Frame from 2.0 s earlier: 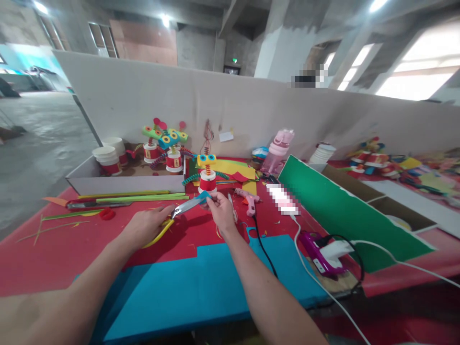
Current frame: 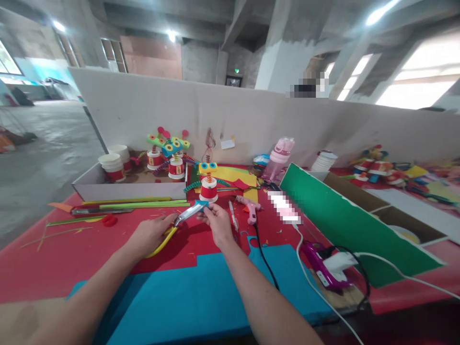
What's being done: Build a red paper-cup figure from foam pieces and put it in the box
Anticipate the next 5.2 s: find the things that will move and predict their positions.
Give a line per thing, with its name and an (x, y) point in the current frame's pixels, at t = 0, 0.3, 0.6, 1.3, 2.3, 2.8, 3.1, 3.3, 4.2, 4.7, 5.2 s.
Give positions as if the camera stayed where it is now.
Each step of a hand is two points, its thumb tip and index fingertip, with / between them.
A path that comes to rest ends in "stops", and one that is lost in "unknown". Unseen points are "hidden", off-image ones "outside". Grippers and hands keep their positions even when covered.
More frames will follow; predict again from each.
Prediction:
scissors with yellow and red handles: (177, 221) (177, 221) (178, 221) (178, 223) (159, 203) (172, 215) (161, 207) (164, 208) (177, 221) stops
small blue foam cutout: (202, 204) (201, 203) (201, 203) (201, 204) (196, 213) (183, 226) (184, 216) (183, 216) (208, 202) stops
left hand: (172, 226)/(176, 220) (174, 227)/(177, 220) (174, 228)/(177, 220) (176, 227)/(177, 223) (166, 213)/(167, 201) (181, 226)/(181, 212) (179, 217)/(172, 203) (182, 218)/(177, 205) (173, 227)/(178, 220) stops
right hand: (203, 205)/(202, 206) (202, 206)/(201, 206) (202, 206)/(201, 207) (202, 206)/(200, 207) (193, 216)/(193, 206) (182, 227)/(180, 212) (184, 219)/(185, 217) (186, 217)/(188, 218) (209, 203)/(209, 202) (206, 205)/(206, 202) (205, 206)/(205, 202)

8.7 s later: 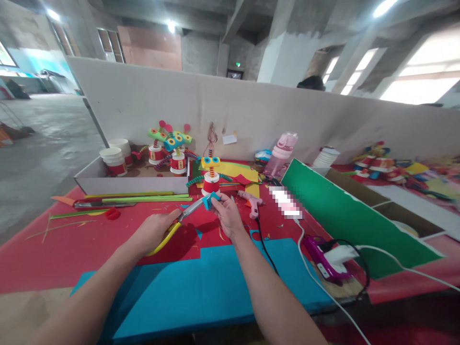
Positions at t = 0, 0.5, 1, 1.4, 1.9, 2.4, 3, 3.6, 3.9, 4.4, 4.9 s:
scissors with yellow and red handles: (180, 218) (181, 218) (180, 218) (181, 218) (180, 218) (181, 219) (181, 219) (138, 225) (119, 239) stops
small blue foam cutout: (211, 198) (211, 199) (209, 199) (210, 199) (209, 199) (207, 201) (204, 203) (212, 202) (208, 204) (210, 202) (196, 197)
left hand: (177, 224)/(179, 221) (177, 224)/(178, 220) (177, 224)/(178, 220) (175, 224)/(178, 220) (177, 224)/(179, 220) (177, 223)/(178, 220) (178, 224)/(179, 220) (129, 226)/(139, 219) (106, 241)/(116, 232) (215, 205)/(207, 201) (195, 196)/(190, 198)
right hand: (211, 198)/(209, 196) (209, 199)/(208, 198) (208, 202)/(206, 199) (209, 201)/(209, 201) (208, 201)/(209, 202) (207, 203)/(207, 204) (204, 204)/(205, 206) (224, 190)/(214, 198) (209, 202)/(211, 205) (210, 200)/(212, 203) (202, 207)/(205, 208)

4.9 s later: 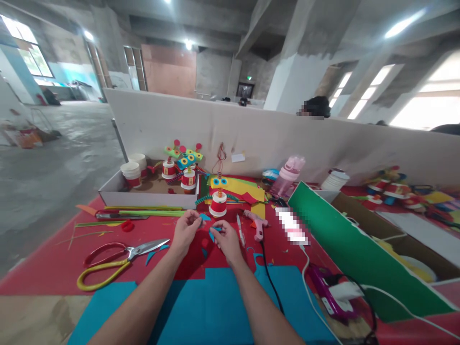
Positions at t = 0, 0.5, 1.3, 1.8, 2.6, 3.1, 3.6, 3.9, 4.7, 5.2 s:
small blue foam cutout: (205, 218) (208, 227) (205, 223) (207, 223) (202, 218) (200, 218) (200, 219) (201, 221) (201, 220) (199, 217)
pink hot glue gun: (257, 221) (257, 221) (257, 221) (267, 217) (244, 221) (227, 225) (225, 226) (223, 226) (224, 225) (239, 224)
left hand: (204, 217)/(199, 218) (210, 226)/(209, 227) (207, 220)/(203, 223) (208, 220)/(203, 224) (202, 216)/(200, 216) (200, 216)/(197, 217) (202, 217)/(197, 218) (202, 217)/(198, 219) (202, 218)/(199, 220) (199, 216)/(195, 217)
right hand: (210, 227)/(212, 227) (210, 226)/(211, 229) (256, 230)/(260, 224) (265, 222)/(268, 227) (241, 226)/(237, 226) (223, 234)/(222, 231) (221, 234)/(220, 226) (220, 234)/(220, 222) (222, 233)/(221, 223) (232, 231)/(230, 235)

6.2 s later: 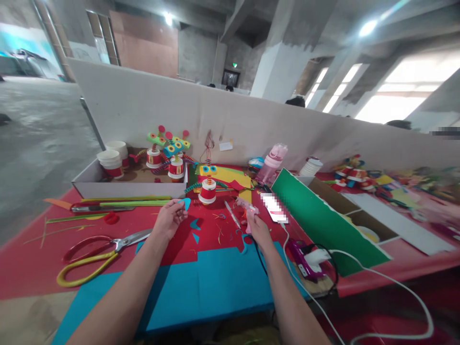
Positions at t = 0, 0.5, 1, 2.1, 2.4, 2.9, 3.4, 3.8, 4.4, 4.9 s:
small blue foam cutout: (187, 203) (187, 203) (183, 199) (181, 196) (182, 195) (185, 194) (188, 194) (188, 194) (190, 192) (185, 189)
pink hot glue gun: (249, 209) (247, 214) hidden hidden hidden hidden (246, 225) stops
left hand: (185, 202)/(181, 203) (186, 202)/(182, 204) (181, 199)/(178, 201) (177, 197)/(178, 198) (179, 196)/(180, 197) (182, 196)/(183, 196) (169, 205)/(171, 194) stops

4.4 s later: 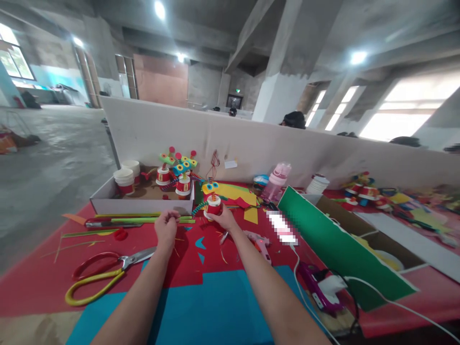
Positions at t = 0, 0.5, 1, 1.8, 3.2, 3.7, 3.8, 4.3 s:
small blue foam cutout: (200, 243) (200, 243) (200, 243) (200, 243) (226, 232) (226, 241) (226, 242) (216, 242)
left hand: (174, 220)/(177, 214) (174, 219)/(178, 213) (175, 220)/(178, 214) (177, 220)/(181, 215) (226, 233)/(224, 234) (230, 241)/(226, 243) (230, 244)/(225, 245) (223, 235)/(218, 235)
right hand: (207, 214)/(212, 203) (205, 214)/(216, 207) (207, 217)/(217, 208) (263, 230)/(262, 238) (232, 238)/(229, 237) (229, 243)/(230, 248) (230, 244)/(230, 248) (261, 248)/(264, 247)

